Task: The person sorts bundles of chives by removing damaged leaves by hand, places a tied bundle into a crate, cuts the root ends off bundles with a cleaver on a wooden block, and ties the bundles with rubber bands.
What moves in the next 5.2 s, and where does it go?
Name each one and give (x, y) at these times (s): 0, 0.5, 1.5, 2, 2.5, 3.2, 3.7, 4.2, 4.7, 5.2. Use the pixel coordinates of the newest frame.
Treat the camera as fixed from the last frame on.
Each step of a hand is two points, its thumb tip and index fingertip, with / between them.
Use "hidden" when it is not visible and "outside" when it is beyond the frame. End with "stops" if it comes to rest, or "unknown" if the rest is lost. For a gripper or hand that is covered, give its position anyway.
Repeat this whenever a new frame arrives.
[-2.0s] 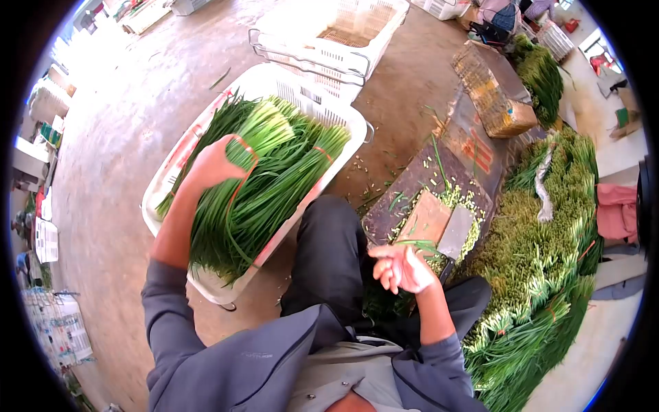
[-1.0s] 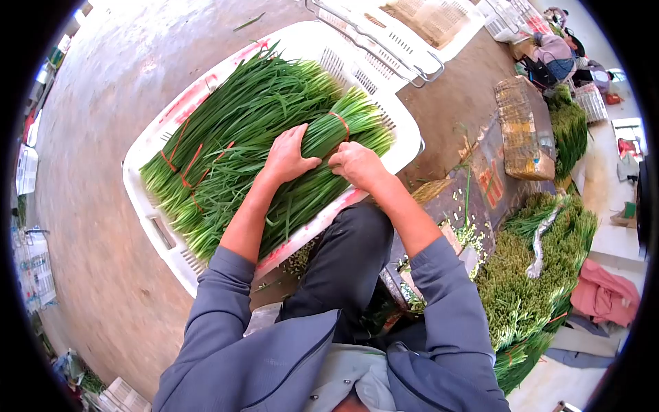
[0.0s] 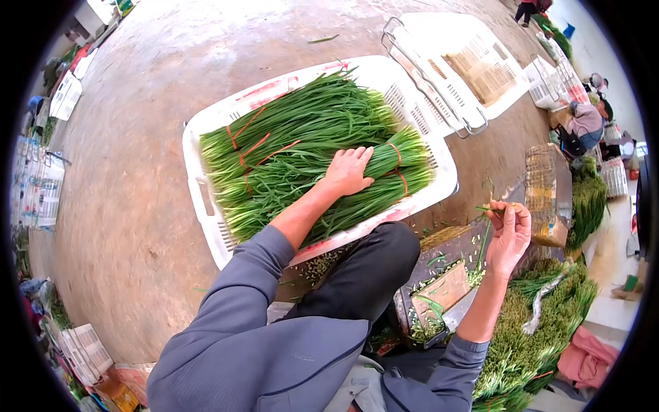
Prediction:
chive bundle with red tie: hidden outside outside outside outside outside outside outside (484, 349) (487, 345)
steel cleaver with black handle: (459, 311) (459, 311) (459, 311) (459, 311) (459, 311) (459, 311) (459, 311) (459, 311) (475, 332) (474, 346)
long loose chive leaf: hidden hidden hidden hidden hidden hidden (517, 371) (446, 318) (370, 368) (370, 368)
left hand: (371, 181)/(370, 146) (322, 194)/(321, 163) (286, 236)/(289, 198) (371, 255)/(386, 220) (510, 341)/(510, 319) (485, 356)/(497, 321) (487, 324)/(496, 301) (518, 326)/(537, 290) (438, 311)/(469, 291) (446, 315)/(471, 288)
right hand: (513, 207)/(511, 205) (547, 293)/(564, 288) (474, 407)/outside outside (474, 403)/(500, 377) (497, 350)/(499, 347) (494, 368)/(493, 361) (450, 344)/(450, 342) (458, 347)/(459, 347) (452, 367)/(454, 367)

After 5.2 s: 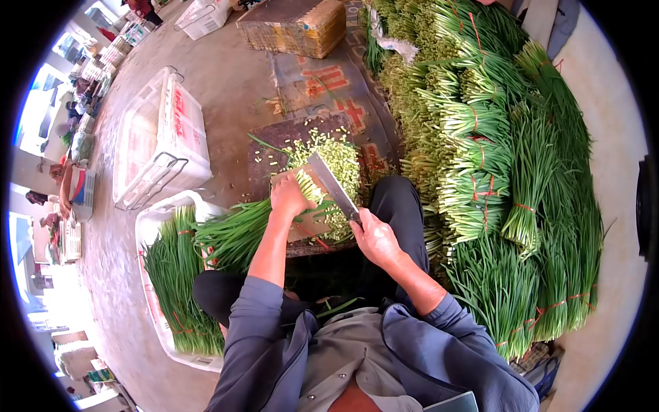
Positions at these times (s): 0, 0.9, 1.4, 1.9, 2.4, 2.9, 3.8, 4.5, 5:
chive bundle with red tie: (261, 217) (259, 217) (260, 217) (255, 224) (254, 225) (253, 223) (254, 228) (268, 236) (265, 241)
steel cleaver with black handle: (335, 188) (315, 186) (309, 173) (327, 168) (327, 168) (327, 168) (327, 170) (332, 202) (329, 184)
left hand: (313, 207)/(289, 176) (305, 201)/(296, 184) (313, 205)/(297, 180) (306, 224)/(283, 176) (314, 216)/(283, 179) (307, 201)/(287, 183) (313, 209)/(289, 185) (322, 222)/(302, 202) (321, 228)/(303, 206)
right hand: (353, 224)/(358, 219) (328, 211)/(335, 206) (325, 197)/(330, 193) (319, 210)/(324, 204) (315, 200)/(317, 196) (310, 204)/(317, 196) (344, 192)/(349, 178) (343, 231)/(350, 225) (333, 193)/(343, 180)

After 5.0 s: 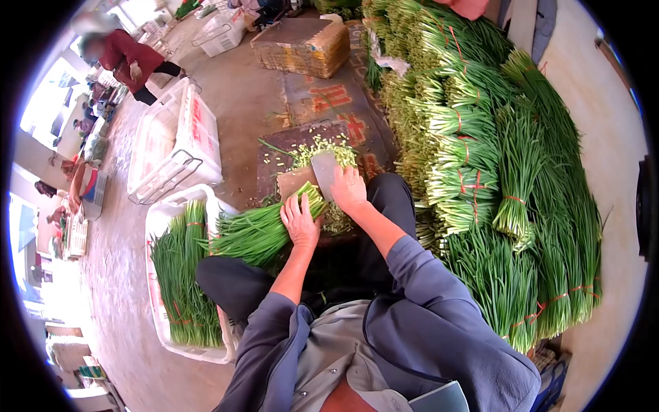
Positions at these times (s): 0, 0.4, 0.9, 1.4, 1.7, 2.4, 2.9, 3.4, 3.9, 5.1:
chive bundle with red tie: (269, 226) (264, 229) (262, 226) (257, 220) (242, 206) (228, 219) (251, 207) (246, 210) (243, 213) (227, 229)
left hand: (319, 218)/(304, 194) (318, 220)/(299, 194) (302, 231)/(309, 233) (256, 229)/(287, 210) (244, 212)/(258, 195) (231, 228)/(241, 211) (261, 230)/(267, 215) (251, 230)/(261, 213) (237, 229)/(253, 213) (218, 240)/(230, 221)
right hand: (331, 185)/(340, 173) (319, 179)/(321, 181) (297, 224)/(279, 191) (292, 220)/(269, 188) (279, 232)/(274, 182) (274, 271)/(274, 274) (210, 199)/(209, 193) (245, 134)/(243, 153) (247, 216)/(251, 212) (305, 198)/(309, 183)

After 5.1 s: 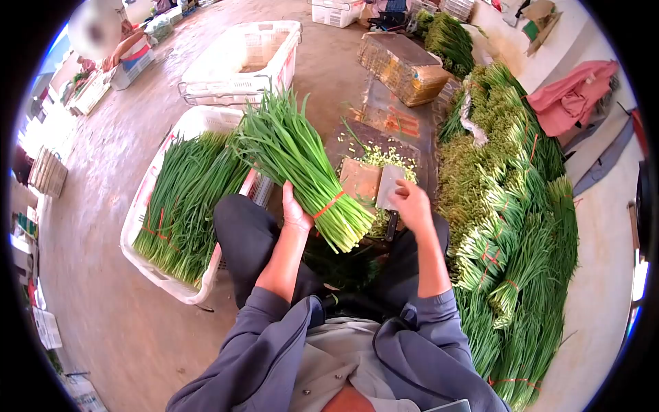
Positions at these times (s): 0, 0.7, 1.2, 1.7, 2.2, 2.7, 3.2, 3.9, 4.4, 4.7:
chive bundle with red tie: (302, 172) (327, 194) (309, 184) (303, 176) (296, 173) (292, 170) (284, 175) (284, 169) (308, 169) (276, 163)
left hand: (288, 175)/(308, 166) (325, 183)/(329, 182) (314, 182)/(304, 178) (311, 178)/(297, 174) (305, 176)/(288, 167) (288, 170)/(278, 160) (284, 173)/(278, 165) (277, 170)/(283, 163) (297, 170)/(299, 159) (267, 170)/(273, 155)
right hand: (392, 190)/(398, 181) (336, 212)/(350, 195) (329, 242)/(329, 238) (338, 233)/(342, 231) (340, 242)/(345, 243) (324, 236)/(323, 228) (336, 278)/(338, 274) (329, 239)/(341, 238) (352, 250)/(358, 253) (354, 281)/(355, 281)

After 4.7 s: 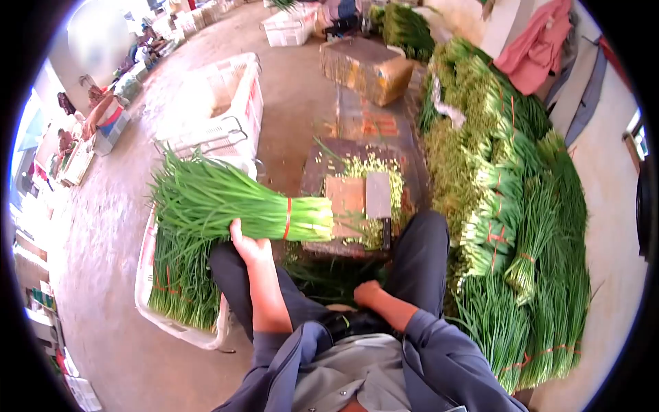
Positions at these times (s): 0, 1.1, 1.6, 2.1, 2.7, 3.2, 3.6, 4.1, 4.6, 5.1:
chive bundle with red tie: (242, 208) (307, 212) (315, 218) (302, 213) (302, 218) (308, 219) (300, 215) (287, 217) (275, 204) (314, 202)
loose chive stalk with long leaves: hidden hidden hidden hidden hidden (344, 212) (385, 195) (395, 191) (338, 306) hidden
left hand: (235, 217)/(238, 201) (268, 225)/(295, 209) (306, 217)/(320, 213) (288, 215)/(306, 205) (280, 217)/(301, 206) (286, 217)/(313, 208) (276, 217)/(302, 204) (271, 215)/(282, 200) (266, 213)/(280, 201) (303, 219)/(299, 212)
right hand: (359, 298)/(361, 297) (322, 247)/(323, 228) (330, 228)/(347, 208) (333, 239)/(333, 241) (336, 226)/(334, 227) (349, 201)/(343, 206) (380, 194)/(376, 198) (368, 205)/(367, 210) (370, 310)/(358, 292) (336, 196)/(335, 189)

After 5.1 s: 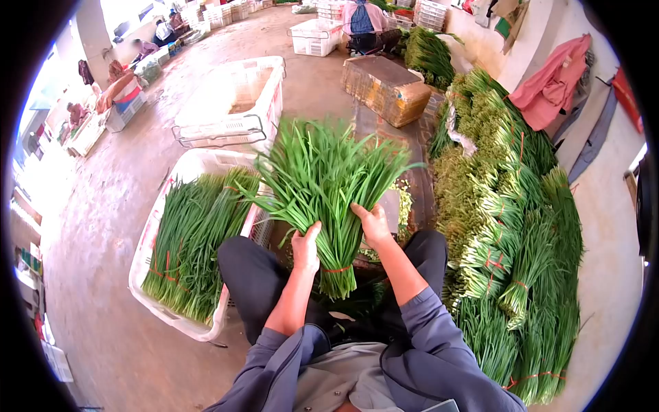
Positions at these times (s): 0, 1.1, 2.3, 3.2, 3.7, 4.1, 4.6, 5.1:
chive bundle with red tie: (332, 209) (338, 214) (341, 216) (336, 220) (340, 221) (345, 225) stops
left hand: (318, 224)/(315, 217) (327, 225)/(322, 219) (333, 228)/(327, 220) (333, 231)/(330, 226) (342, 233)/(337, 227) (344, 239)/(339, 234) stops
right hand: (353, 206)/(352, 199) (356, 220)/(358, 211) (359, 195)/(359, 190) (336, 247)/(333, 242) (368, 169)/(368, 168) (383, 136)/(380, 144) (383, 136)/(383, 140) (387, 125)/(387, 134)

